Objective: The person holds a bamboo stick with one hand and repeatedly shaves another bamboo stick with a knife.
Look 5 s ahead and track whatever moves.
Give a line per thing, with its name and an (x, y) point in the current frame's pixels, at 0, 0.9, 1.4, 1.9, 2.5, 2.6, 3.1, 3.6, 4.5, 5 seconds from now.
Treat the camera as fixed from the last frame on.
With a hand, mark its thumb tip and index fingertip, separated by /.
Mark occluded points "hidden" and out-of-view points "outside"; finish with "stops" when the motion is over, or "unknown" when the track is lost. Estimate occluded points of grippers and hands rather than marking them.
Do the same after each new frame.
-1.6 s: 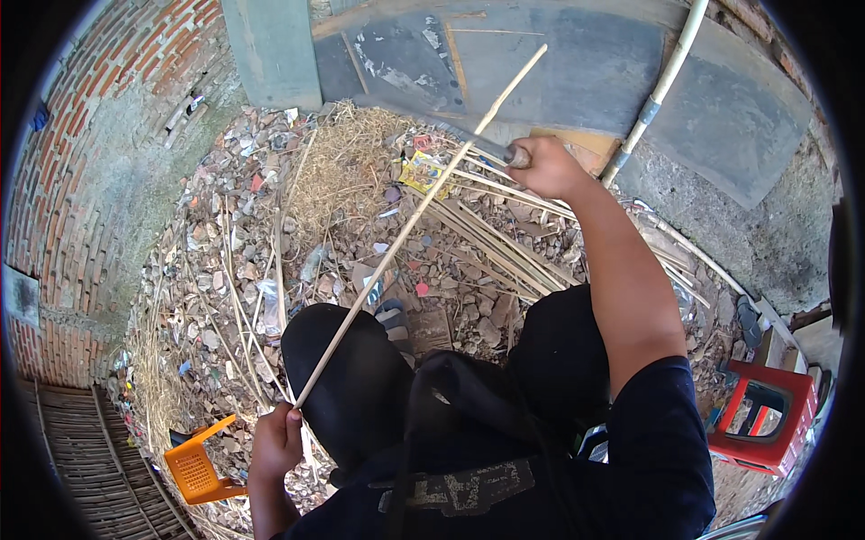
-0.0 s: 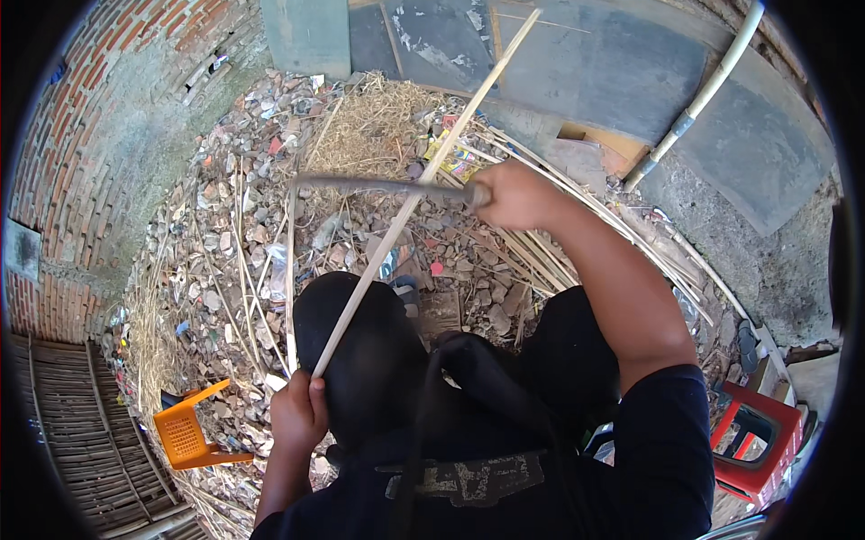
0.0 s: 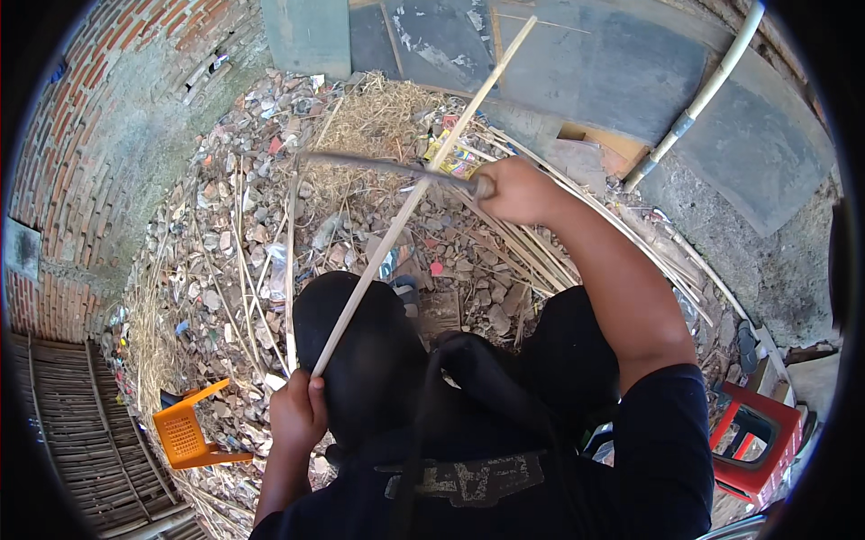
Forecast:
long thin bamboo strip: (418, 193) (419, 200) (411, 201) (413, 209) (417, 210) (417, 212) (421, 225) (415, 206) (417, 213) (417, 196)
machete with wooden handle: (400, 169) (414, 149) (370, 221) (397, 178) (387, 208) (450, 131) (455, 136) (412, 155) (384, 207) (427, 156)
right hand: (482, 212)/(482, 204) (479, 195)/(483, 185) (465, 219)/(466, 208) (484, 205)/(476, 192) (481, 208)/(483, 194) (504, 185)/(508, 175) (521, 177)/(523, 165) (496, 190)/(500, 174) (480, 202)/(485, 189) (489, 186)/(488, 173)

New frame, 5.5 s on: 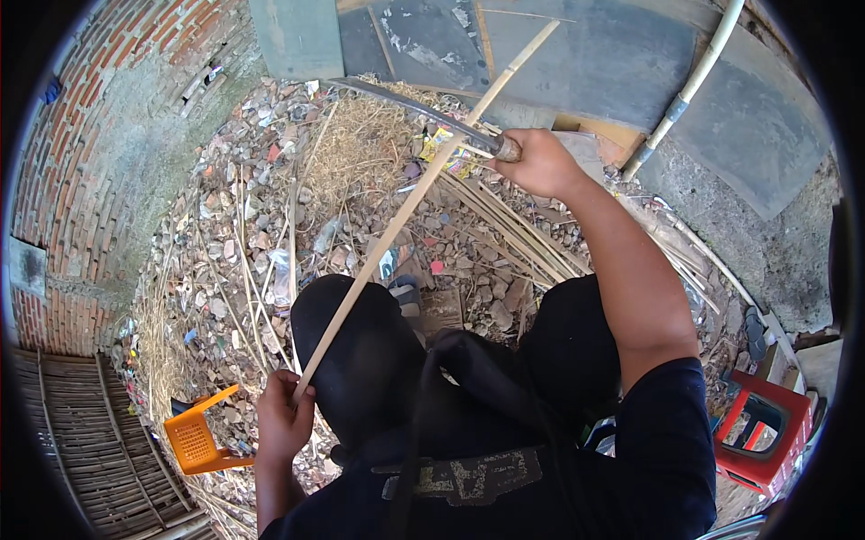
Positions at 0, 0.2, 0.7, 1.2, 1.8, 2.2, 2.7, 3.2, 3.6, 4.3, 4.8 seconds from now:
long thin bamboo strip: (408, 207) (407, 237) (416, 263) (421, 208) (410, 193) (399, 194) (382, 165) (383, 180) (390, 186) stops
machete with wooden handle: (432, 115) (437, 121) (431, 116) (440, 82) (377, 211) (362, 222) (346, 199) (341, 266) (337, 243) (349, 201) (346, 191)
left hand: (308, 387)/(297, 383) (296, 402)/(280, 392) (269, 414)/(246, 411) (299, 408)/(294, 416) (317, 402)/(316, 417) (319, 397)/(319, 411) (319, 392)/(319, 405) (316, 388)/(316, 404) stops
right hand: (495, 166)/(503, 149) (499, 167)/(506, 149) (497, 165)/(505, 152) (505, 149)/(511, 133) (480, 217)/(476, 196) (467, 226)/(460, 208) (452, 213)/(445, 206) (442, 239)/(436, 229) (434, 235)/(427, 222) (447, 214)/(442, 203) (455, 203)/(440, 186)

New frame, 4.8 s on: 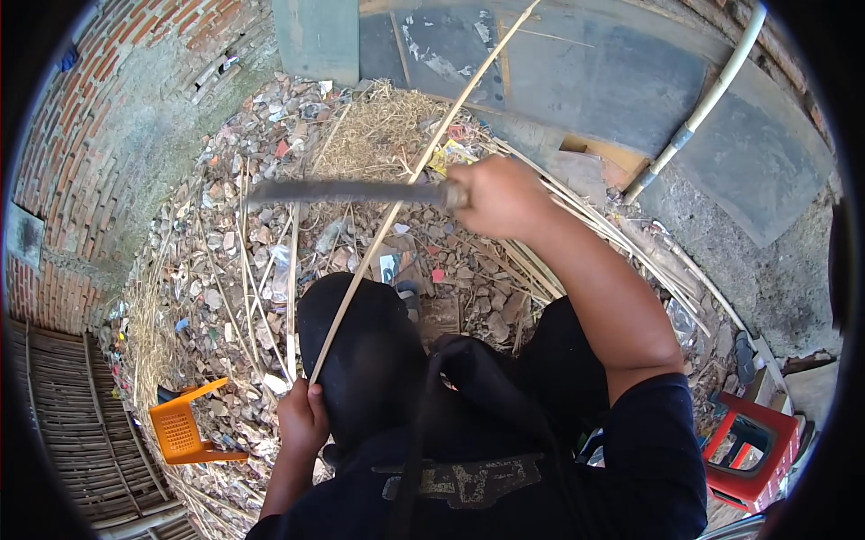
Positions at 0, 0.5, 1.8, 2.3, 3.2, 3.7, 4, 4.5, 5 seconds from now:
long thin bamboo strip: (407, 186) (409, 188) (409, 187) (424, 190) (413, 199) (415, 196) (418, 197) (421, 183) (421, 210)
machete with wooden handle: (362, 190) (373, 207) (370, 199) (391, 184) (390, 184) (395, 165) (413, 148) (420, 134) (396, 202)
left hand: (316, 382)/(312, 397) (316, 382)/(312, 396) (314, 389)/(310, 405) (311, 389)/(308, 404) (300, 397)/(299, 405) (303, 394)/(301, 405) (302, 393)/(300, 405) (302, 393)/(300, 407) (290, 403)/(289, 415)
right hand: (468, 211)/(454, 194) (484, 200)/(478, 190) (481, 198)/(474, 190) (498, 177)/(491, 171) (482, 208)/(478, 197) (485, 194)/(482, 186) (496, 188)/(493, 175) (507, 179)/(500, 167) (502, 189)/(490, 177)

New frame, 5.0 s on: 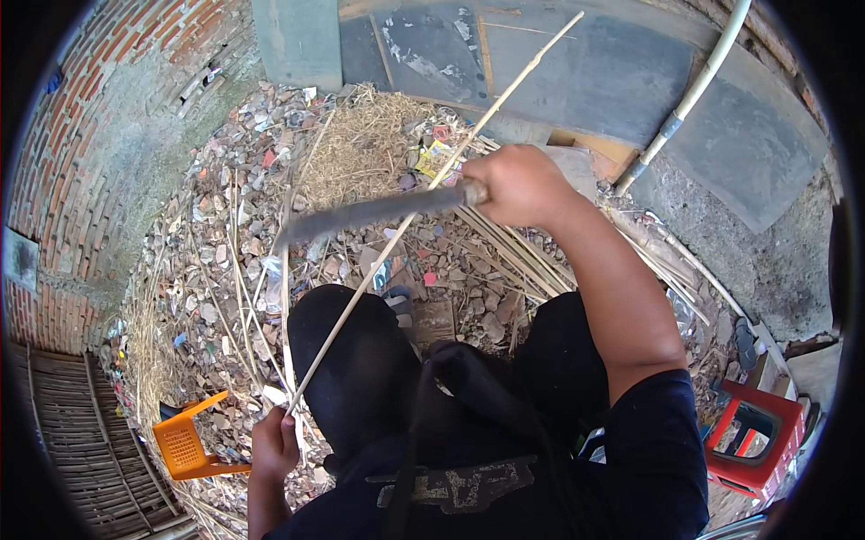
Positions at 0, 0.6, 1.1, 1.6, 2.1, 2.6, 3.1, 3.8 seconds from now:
long thin bamboo strip: (412, 215) (407, 196) (402, 167) (395, 171) (403, 179) (393, 193) (402, 192) (389, 195)
machete with wooden handle: (385, 208) (401, 170) (394, 153) (374, 197) (356, 258) (347, 228) (368, 180) (343, 217)
left hand: (289, 413)/(289, 424) (291, 417)/(288, 431) (304, 399)/(310, 413) (310, 383)/(295, 370) (318, 393)/(307, 404) (319, 393)/(310, 395) stops
right hand: (493, 191)/(480, 179) (502, 189)/(495, 172) (489, 181)/(485, 160) (478, 209)/(469, 188) (456, 244)/(455, 226) (445, 239)/(442, 222) (464, 204)/(457, 193) (447, 226)/(444, 216)

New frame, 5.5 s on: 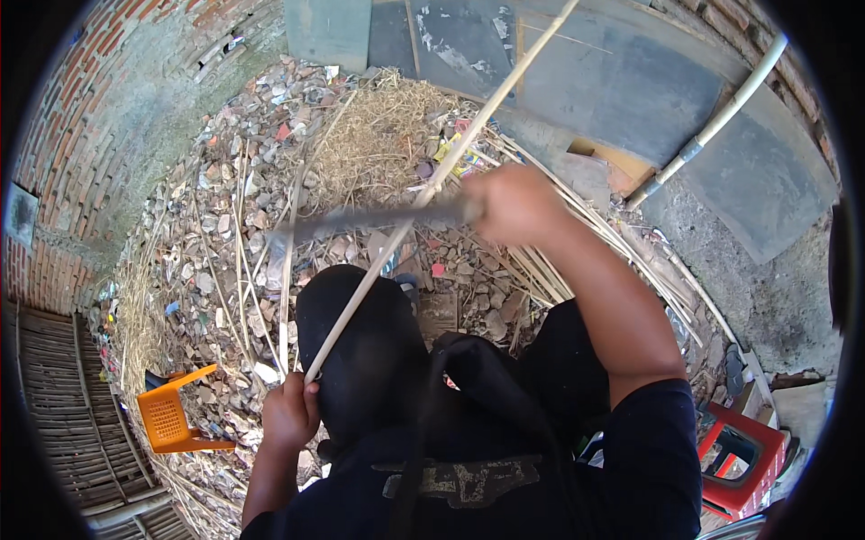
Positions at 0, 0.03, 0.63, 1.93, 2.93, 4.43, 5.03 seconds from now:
long thin bamboo strip: (427, 193) (422, 193) (411, 182) (426, 191) (428, 175) (432, 213) (413, 196)
machete with wooden handle: (376, 217) (390, 176) (376, 204) (416, 159) (459, 112) (445, 142) (431, 149)
left hand: (315, 384)/(306, 385) (316, 382)/(308, 384) (313, 385)/(305, 387) (287, 407)/(284, 411) (282, 385)/(282, 395) (271, 399)/(267, 410) (276, 397)/(275, 406)
right hand: (480, 220)/(472, 204) (487, 210)/(481, 195) (483, 207)/(476, 190) (518, 180)/(515, 165) (520, 179)/(513, 162) (532, 184)/(530, 168) (523, 197)/(517, 186)

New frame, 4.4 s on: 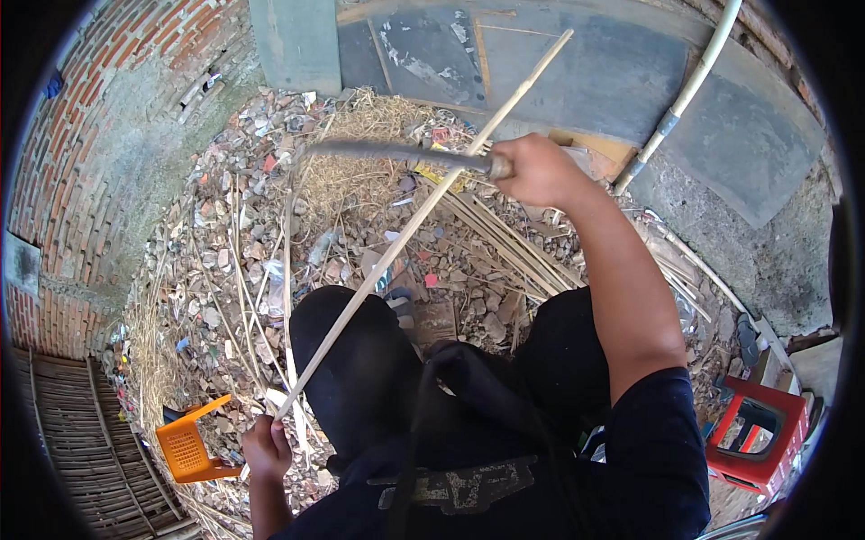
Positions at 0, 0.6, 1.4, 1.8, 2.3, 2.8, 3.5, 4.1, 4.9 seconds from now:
long thin bamboo strip: (414, 224) (394, 210) (408, 226) (405, 217) (403, 191) (394, 191) (402, 211) stops
machete with wooden handle: (412, 154) (397, 163) (392, 218) (387, 207) (380, 198) (361, 241) (377, 196) (393, 173) (394, 160)
left hand: (277, 419)/(275, 430) (283, 416)/(283, 425) (281, 401)/(283, 397) (293, 400)/(295, 413) (303, 403)/(303, 412) (312, 397)/(307, 405) (307, 393)/(298, 397) stops
right hand: (503, 182)/(501, 167) (494, 198)/(487, 187) (492, 217)/(485, 200) (488, 217)/(481, 203) (482, 214)/(471, 196) (469, 231)/(463, 220) (473, 219)/(469, 209) (482, 200)/(482, 190) (478, 203)/(473, 191)

